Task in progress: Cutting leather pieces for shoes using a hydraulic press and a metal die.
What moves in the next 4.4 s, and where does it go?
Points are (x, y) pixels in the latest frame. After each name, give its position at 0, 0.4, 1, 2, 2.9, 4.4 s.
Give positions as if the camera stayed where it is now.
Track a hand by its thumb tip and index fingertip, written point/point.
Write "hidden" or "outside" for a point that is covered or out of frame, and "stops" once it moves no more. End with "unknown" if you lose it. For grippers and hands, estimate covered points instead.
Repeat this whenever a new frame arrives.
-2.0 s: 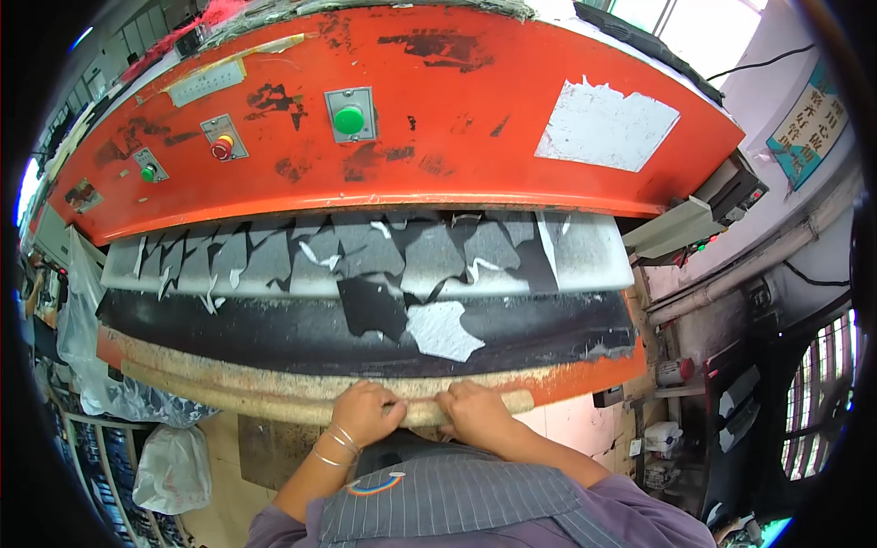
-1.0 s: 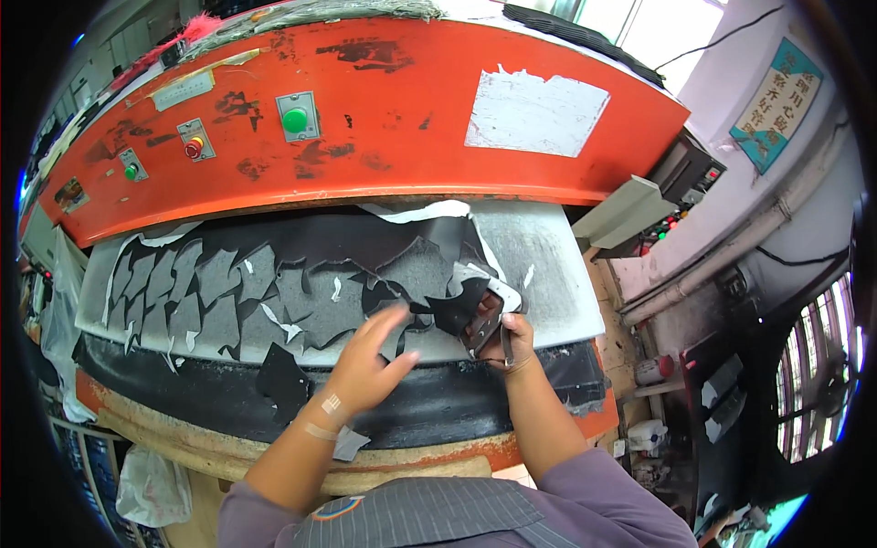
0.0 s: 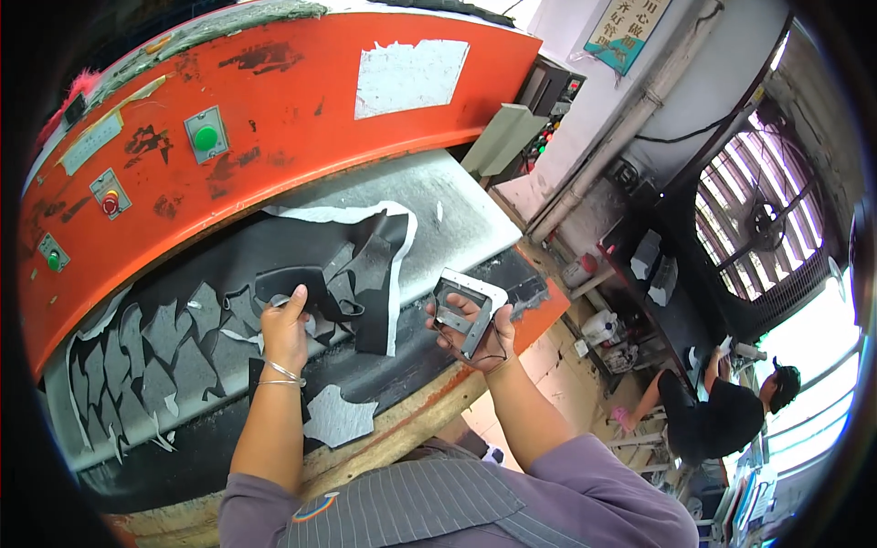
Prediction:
metal cutting die: (466, 312) (426, 352) (424, 349) (424, 349) (443, 346) (177, 352)
large black leather sheet with white edges: (247, 267) (247, 267) (224, 278) (237, 297) (200, 319) (174, 418)
black cut leather piece: (295, 288) (301, 292) (269, 385) stops
left hand: (302, 288)/(297, 288) (313, 294)/(299, 287) (239, 395)/(229, 377) (194, 422)/(185, 431) (146, 376)/(133, 374) (163, 386)/(140, 356)
right hand: (512, 307)/(449, 297) (432, 370)/(418, 320) (347, 311)/(344, 281) (419, 229)/(416, 218) (475, 371)/(441, 322) (228, 361)/(201, 312)

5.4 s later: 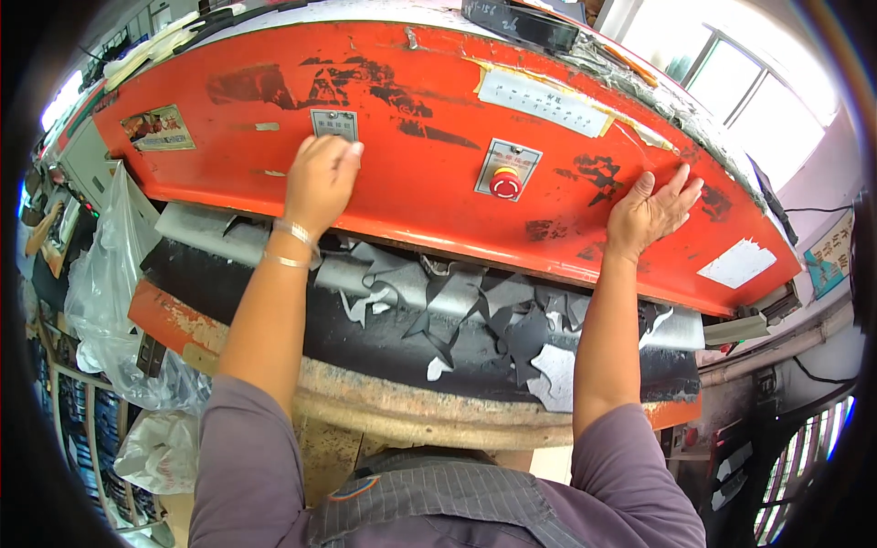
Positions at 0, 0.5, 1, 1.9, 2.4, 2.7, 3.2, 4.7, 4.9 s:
metal cutting die: (438, 266) (438, 266) (438, 266) (489, 411) (521, 325) (522, 332) (534, 329) (560, 319) (560, 326)
large black leather sheet with white edges: (459, 295) (459, 295) (459, 295) (459, 295) (459, 295) (459, 295) (484, 355) (489, 440) (489, 440)
sliding press table with cutting board and wooden handle: (418, 329) (417, 332) (422, 410) stops
black cut leather piece: hidden hidden hidden (460, 384) (396, 386) (356, 511) stops
left hand: (352, 148)/(339, 161) (408, 410)/(401, 408) (407, 411)/(398, 409) (457, 415)/(454, 394) (371, 388)/(376, 388) (337, 416)/(316, 375) (428, 323)/(406, 314) (527, 357)/(533, 318) (521, 359)/(529, 324)
right hand: (650, 179)/(686, 173) (448, 440)/(444, 407) (440, 419)/(449, 384) (484, 438)/(477, 406) (517, 353)/(532, 330) (522, 349)/(541, 312) (553, 360)/(566, 343) (595, 330)/(600, 315) (592, 332)/(595, 317)

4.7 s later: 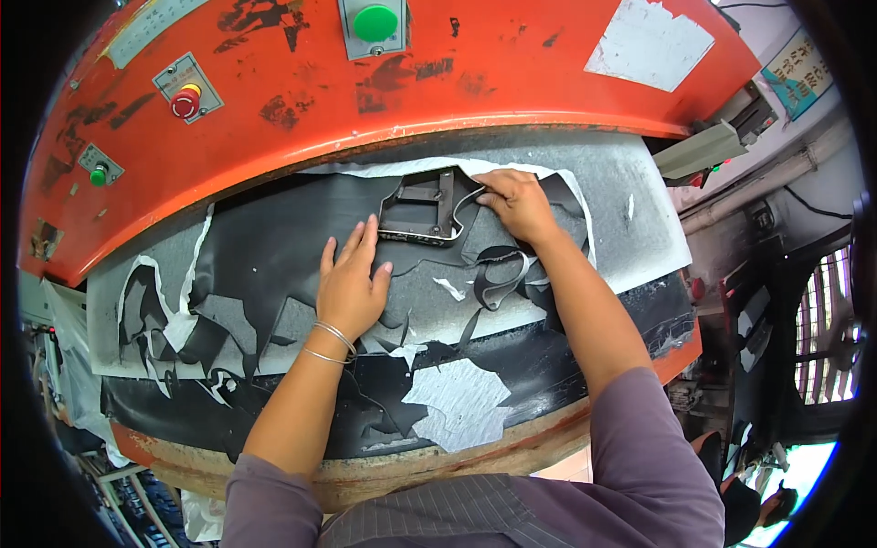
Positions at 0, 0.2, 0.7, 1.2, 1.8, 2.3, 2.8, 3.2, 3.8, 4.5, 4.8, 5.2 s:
metal cutting die: (428, 205) (422, 215) (422, 215) (432, 216) hidden hidden (433, 299) (604, 359) (400, 327) (361, 293) stops
sliding press table with cutting board and wooden handle: (404, 356) (404, 356) (404, 356) (404, 356) (404, 356) (367, 310) (382, 418) stops
cut leather piece with pale backing: hidden hidden hidden hidden hidden hidden hidden (582, 336) (395, 491) stops
left hand: (384, 269)/(368, 218) (377, 274)/(367, 228) (376, 270)/(370, 234) (333, 263)/(326, 236) (225, 419)/(227, 421) (388, 485)/(379, 478) (408, 394)/(394, 365) (439, 392)/(421, 344) (378, 501)/(355, 474) (368, 369)/(346, 359) (371, 373)/(352, 366) (368, 378)/(353, 363)
right hand: (480, 202)/(477, 182) (475, 207)/(470, 187) (478, 205)/(477, 189) (502, 201)/(514, 177) (418, 416)/(430, 379) (439, 471)/(423, 456) (449, 339)/(420, 286) (605, 388)/(627, 291) (362, 346)/(400, 319) (429, 335)/(415, 292) (426, 342)/(417, 294) (414, 348)/(419, 296)

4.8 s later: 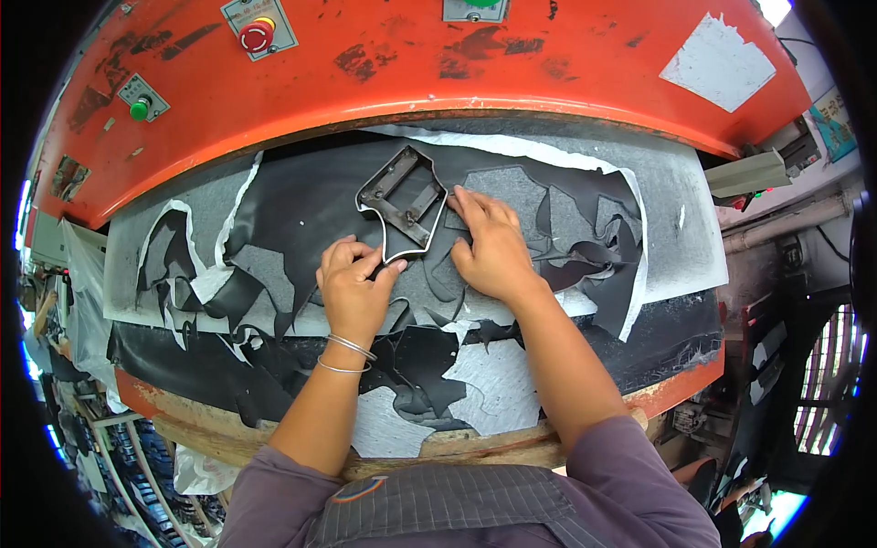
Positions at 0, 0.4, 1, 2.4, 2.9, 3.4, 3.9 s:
metal cutting die: (403, 203) (407, 203) (418, 206) (404, 208) (426, 215) stops
sliding press table with cutting board and wooden handle: (404, 342) (404, 342) (404, 342) (404, 342) (404, 342) (370, 331) (387, 363)
left hand: (400, 267)/(382, 256) (397, 270)/(385, 253) (382, 275)/(335, 226) (382, 274)/(340, 228) (105, 217)/(123, 213) (368, 463)/(363, 458) (390, 484)/(378, 482)
right hand: (463, 243)/(463, 191) (451, 236)/(465, 186) (411, 171)/(390, 173) (458, 189)/(456, 168) (527, 99)/(564, 91) (439, 477)/(427, 446) (469, 485)/(445, 462)

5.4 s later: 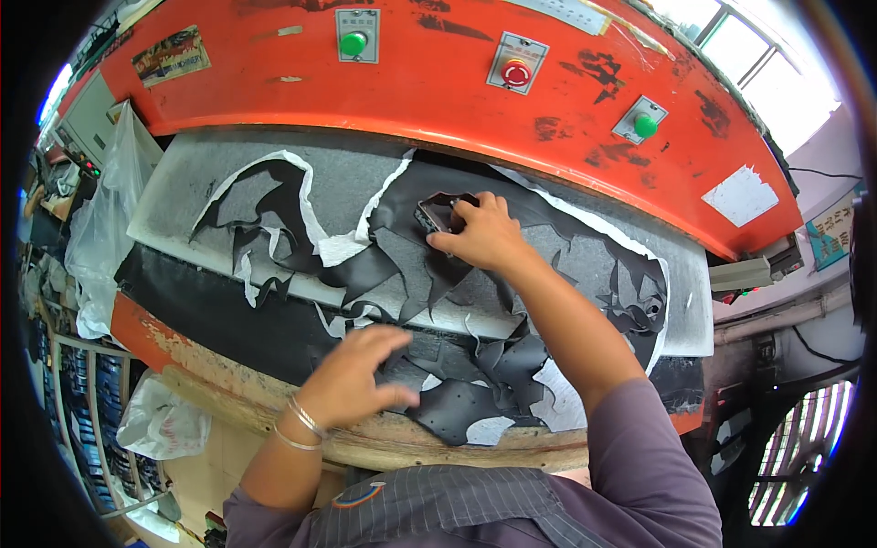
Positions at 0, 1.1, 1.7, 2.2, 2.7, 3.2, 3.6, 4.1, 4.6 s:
metal cutting die: (444, 216) (457, 238) (460, 236) (455, 255) (449, 272) (444, 289) (570, 291) (522, 303) (493, 273)
large black leather sheet with white edges: (418, 199) (418, 199) (418, 199) (418, 199) (418, 199) (414, 237) (436, 268) (441, 261) (441, 261)
sliding press table with cutting board and wooden handle: (404, 345) (404, 345) (404, 345) (404, 345) (415, 336) (425, 382) stops
black cut leather piece: hidden hidden hidden hidden hidden hidden (544, 275) (455, 319) (403, 353)
left hand: (415, 398)/(405, 338) (433, 305)/(426, 271) (382, 239)/(378, 229) (341, 342)/(325, 353) (398, 436)/(390, 433) (359, 332)/(355, 299) (339, 350)/(334, 317) (457, 312)/(454, 308) (386, 342)/(371, 375)
right hand: (436, 246)/(457, 226) (493, 275)/(506, 262) (546, 251)/(583, 224) (528, 376)/(555, 340) (462, 455)/(464, 433) (461, 326)/(455, 270) (547, 312)/(550, 276) (530, 337)/(523, 308) (504, 303)/(495, 278)

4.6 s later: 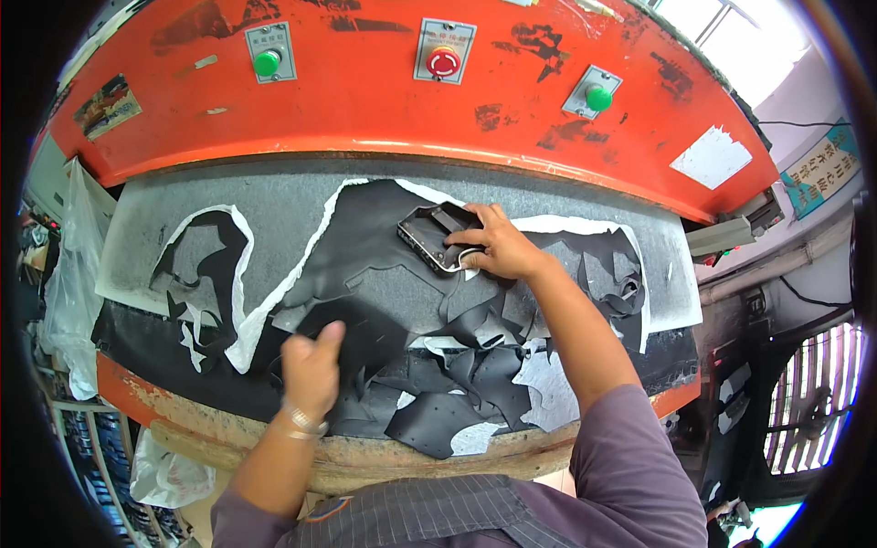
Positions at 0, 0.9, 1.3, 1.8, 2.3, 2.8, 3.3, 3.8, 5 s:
metal cutting die: (441, 236) (435, 246) (428, 244) (428, 244) (428, 244) (416, 258) (472, 297) (373, 249) (361, 282)
large black leather sheet with white edges: (377, 240) (377, 240) (377, 240) (377, 240) (377, 240) (357, 240) (303, 276) (303, 276) (350, 225)
sliding press table with cutting board and wooden handle: (397, 367) (397, 367) (397, 367) (397, 367) (381, 352) (351, 373) stops
black cut leather piece: (354, 336) (365, 430) stops
black cut leather piece: hidden hidden hidden hidden hidden hidden (424, 288) (316, 432) (316, 432)
left hand: (331, 325)/(322, 365) (391, 288)/(374, 242) (285, 224)/(282, 212) (362, 438)/(352, 440) (393, 472)/(384, 465) (386, 296)/(378, 262) (445, 307)/(432, 269) (315, 347)/(297, 309) (308, 309)/(297, 276)
right hand: (459, 267)/(444, 242) (481, 267)/(474, 219) (565, 210)/(594, 171) (464, 455)/(464, 419) (454, 472)/(446, 447) (432, 278)/(434, 229) (467, 310)/(450, 274) (339, 210)/(372, 220) (389, 254)/(380, 245)

